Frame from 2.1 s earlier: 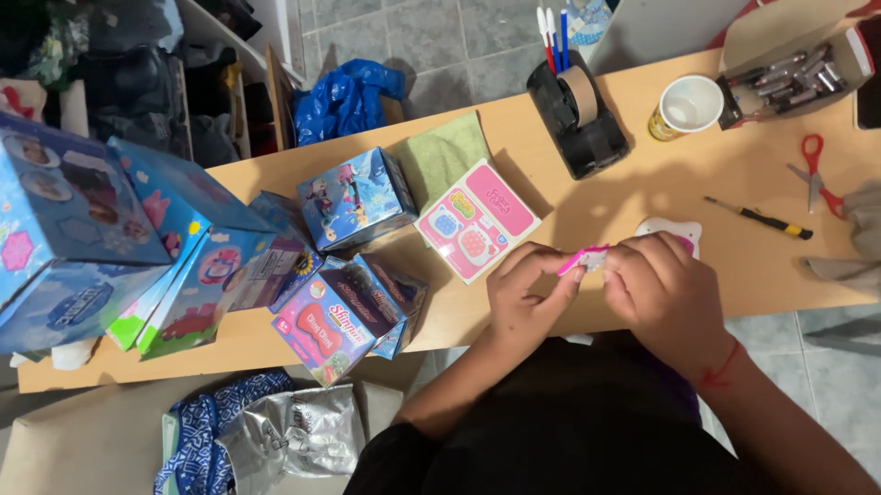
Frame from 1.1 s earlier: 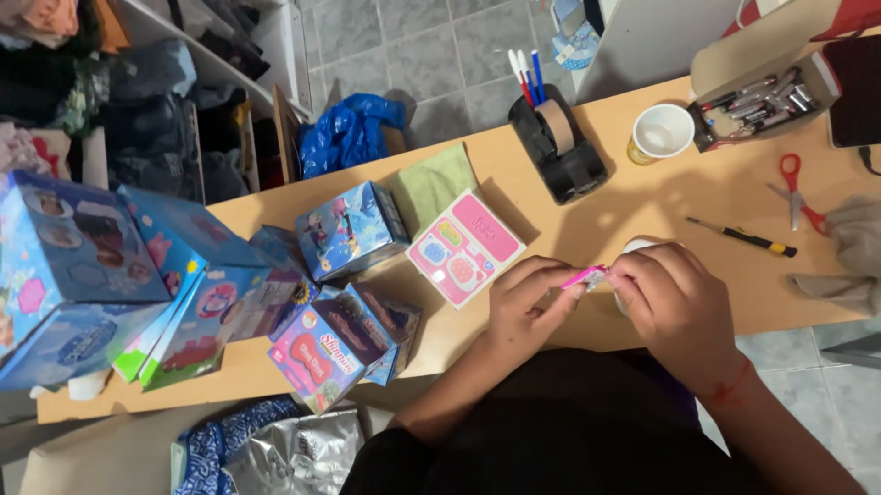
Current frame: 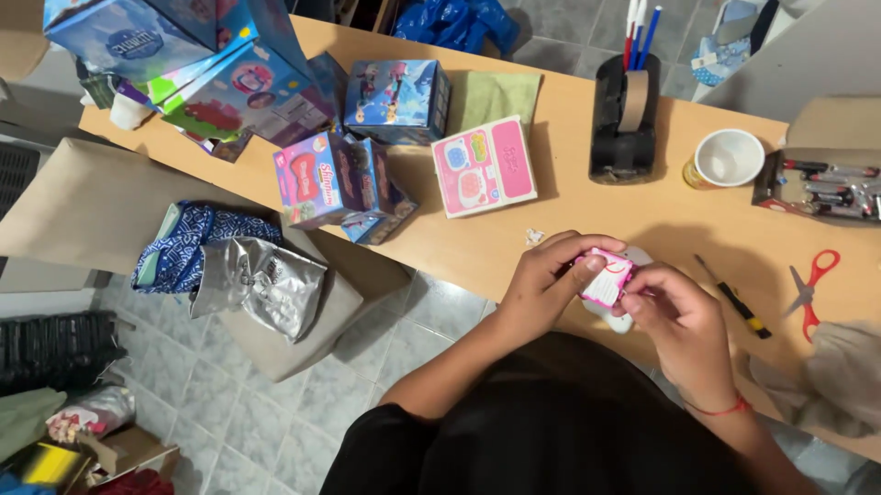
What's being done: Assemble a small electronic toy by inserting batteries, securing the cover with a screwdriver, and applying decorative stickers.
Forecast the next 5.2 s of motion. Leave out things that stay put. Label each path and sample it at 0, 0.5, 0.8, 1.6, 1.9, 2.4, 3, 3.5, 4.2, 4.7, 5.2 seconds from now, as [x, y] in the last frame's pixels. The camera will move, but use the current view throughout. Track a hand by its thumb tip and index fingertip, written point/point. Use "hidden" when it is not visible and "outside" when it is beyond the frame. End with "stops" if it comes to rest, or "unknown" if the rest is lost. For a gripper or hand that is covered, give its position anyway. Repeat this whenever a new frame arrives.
small pink battery cover with white label: [606, 279] [699, 313] [712, 332] [710, 320] [688, 306] [626, 290] [575, 270] [545, 257] [537, 284] [543, 287] [512, 280]
left hand: [601, 258]/[620, 248] [669, 308]/[677, 286] [678, 299]/[687, 280] [682, 300]/[689, 279] [664, 292]/[675, 273] [617, 281]/[631, 262] [579, 282]/[592, 261] [564, 274]/[571, 249] [545, 271]/[543, 274] [565, 284]/[567, 282] [543, 272]/[542, 276]
right hand: [623, 296]/[626, 297] [660, 311]/[656, 309] [656, 338]/[665, 312] [635, 338]/[662, 309] [680, 314]/[673, 304] [625, 310]/[623, 317] [590, 288]/[603, 292] [581, 281]/[580, 282] [578, 311]/[591, 329] [573, 286]/[572, 293] [564, 284]/[553, 273]

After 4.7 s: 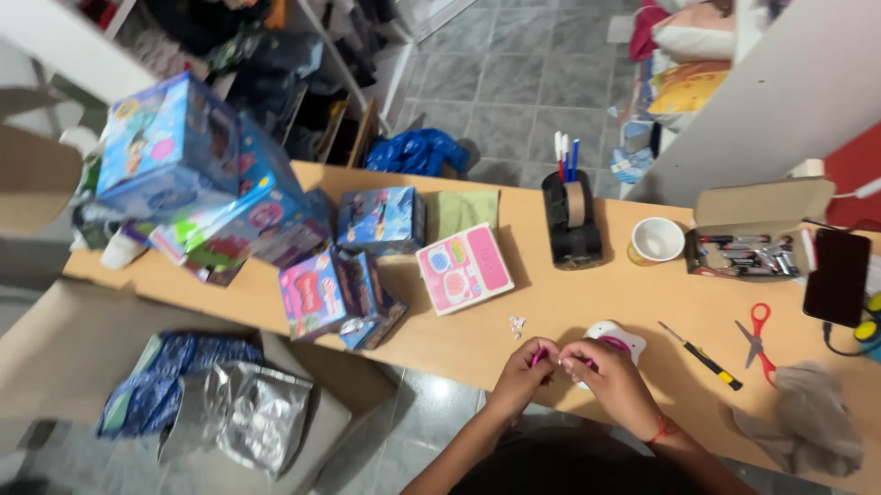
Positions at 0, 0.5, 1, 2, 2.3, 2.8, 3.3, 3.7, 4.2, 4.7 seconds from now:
small pink battery cover with white label: [541, 360] [514, 357] [514, 331] [536, 361] stops
beige cloth: [805, 424] [805, 424] [805, 424] [805, 424] [805, 424] [805, 424] [805, 424] [805, 424] [805, 424] [815, 394]
left hand: [556, 360]/[558, 358] [534, 351]/[534, 356] [518, 332]/[518, 333] [599, 373]/[581, 343] [618, 371]/[591, 341] [609, 362]/[591, 341] [613, 359]/[589, 341] [609, 359]/[589, 345] [589, 345]/[590, 339] [643, 386]/[596, 338]
right hand: [565, 359]/[565, 367] [556, 360]/[544, 351] [607, 369]/[598, 365] [668, 379]/[660, 382] [627, 367]/[624, 327] [619, 369]/[620, 327] [619, 370]/[622, 329] [621, 370]/[622, 331] [642, 372]/[646, 337] [746, 397]/[742, 394]

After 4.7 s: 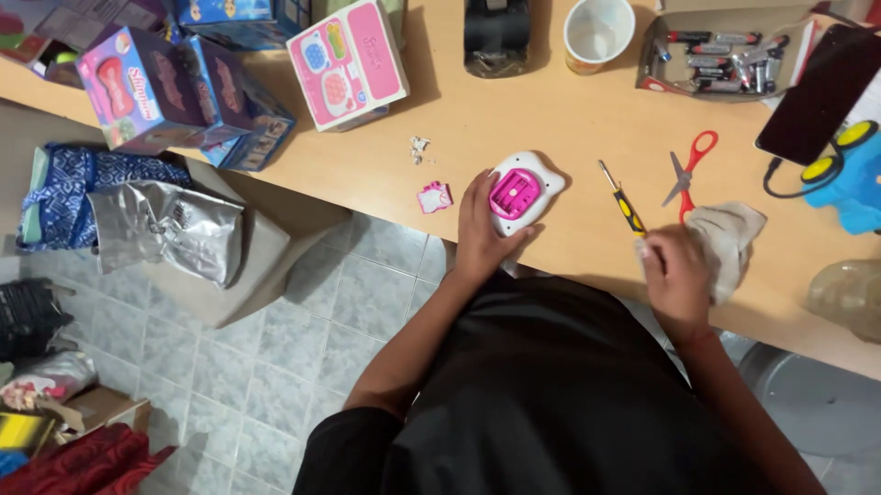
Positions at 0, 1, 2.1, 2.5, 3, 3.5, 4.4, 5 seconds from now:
beige cloth: [719, 245] [602, 217] [607, 219] [609, 219] [617, 223] [613, 223] [622, 224] [622, 222]
right hand: [644, 244]/[642, 241] [504, 206]/[504, 207] [502, 205]/[506, 207] [505, 208]/[504, 206] [520, 218]/[522, 217] [508, 216]/[512, 218] [528, 219]/[525, 217] [534, 214]/[531, 211]

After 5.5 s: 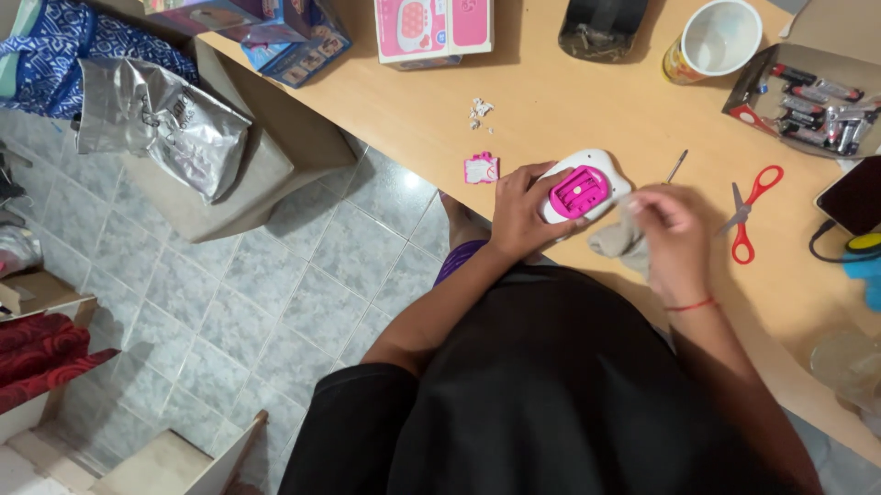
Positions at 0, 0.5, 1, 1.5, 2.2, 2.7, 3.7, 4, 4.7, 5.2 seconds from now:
beige cloth: [626, 237] [633, 238] [614, 230] [616, 241] [617, 234] [618, 238] [630, 240] [627, 245] [638, 250] [667, 258]
right hand: [629, 207]/[622, 197] [611, 188]/[608, 182] [589, 171]/[594, 165] [599, 192]/[603, 183] [589, 175]/[595, 168] [594, 193]/[601, 187] [586, 177]/[594, 171] [592, 188]/[602, 185] [594, 193]/[605, 194] [589, 201]/[600, 198]

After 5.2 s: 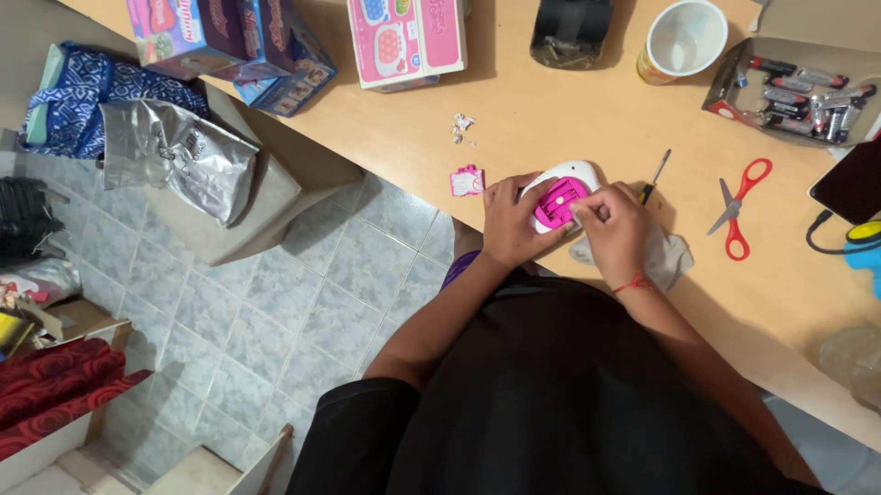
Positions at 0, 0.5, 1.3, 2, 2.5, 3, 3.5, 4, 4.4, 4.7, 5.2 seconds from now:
white toy with pink battery compartment: [560, 201] [559, 199] [561, 199] [561, 197] [560, 198] [557, 193] [559, 198] [562, 190] [559, 194] [551, 193] [536, 193]
beige cloth: [658, 256] [649, 244] [658, 249] [656, 250] [657, 251] [638, 257] stops
left hand: [574, 225]/[555, 176] [573, 227]/[554, 177] [572, 226]/[552, 176] [564, 223]/[550, 176] [554, 224]/[566, 175] [548, 223]/[570, 173] [536, 214]/[568, 181] [544, 208]/[556, 180] [535, 228]/[558, 185] stops
right hand: [573, 203]/[583, 200] [572, 184]/[582, 181] [568, 221]/[571, 204] [549, 223]/[550, 225] [575, 216]/[575, 205] [523, 196]/[529, 193] [521, 204]/[527, 208] [530, 185]/[537, 191] [513, 215]/[523, 205] [524, 213]/[531, 215] [547, 177]/[551, 178]

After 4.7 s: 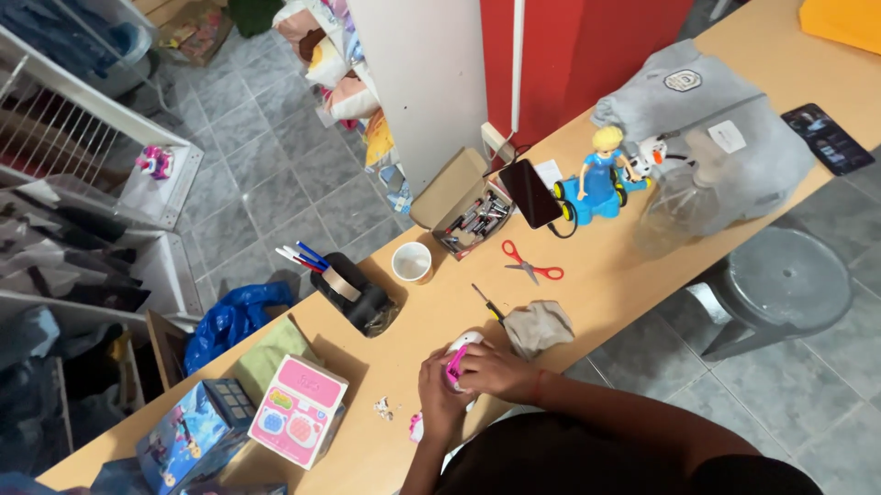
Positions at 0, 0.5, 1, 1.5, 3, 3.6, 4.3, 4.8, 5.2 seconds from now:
small pink battery cover with white label: [416, 426] [416, 426] [416, 426] [416, 426] hidden [410, 417] [419, 404] stops
white toy with pink battery compartment: [461, 362] [457, 371] [466, 360] [467, 355] [464, 364] [461, 368] [432, 375] stops
left hand: [480, 384]/[455, 351] [484, 381]/[451, 348] [492, 377]/[453, 339] [473, 382]/[431, 348] [445, 418]/[405, 397] [417, 423]/[404, 405] [412, 410]/[408, 387] [413, 423]/[405, 389] [406, 417]/[404, 388]
right hand: [464, 388]/[468, 384] [448, 359]/[450, 357] [485, 359]/[474, 352] [453, 379]/[457, 376] [537, 325]/[529, 324] [473, 389]/[459, 349] [435, 397]/[432, 382] [435, 397]/[436, 389] [441, 402]/[439, 376]

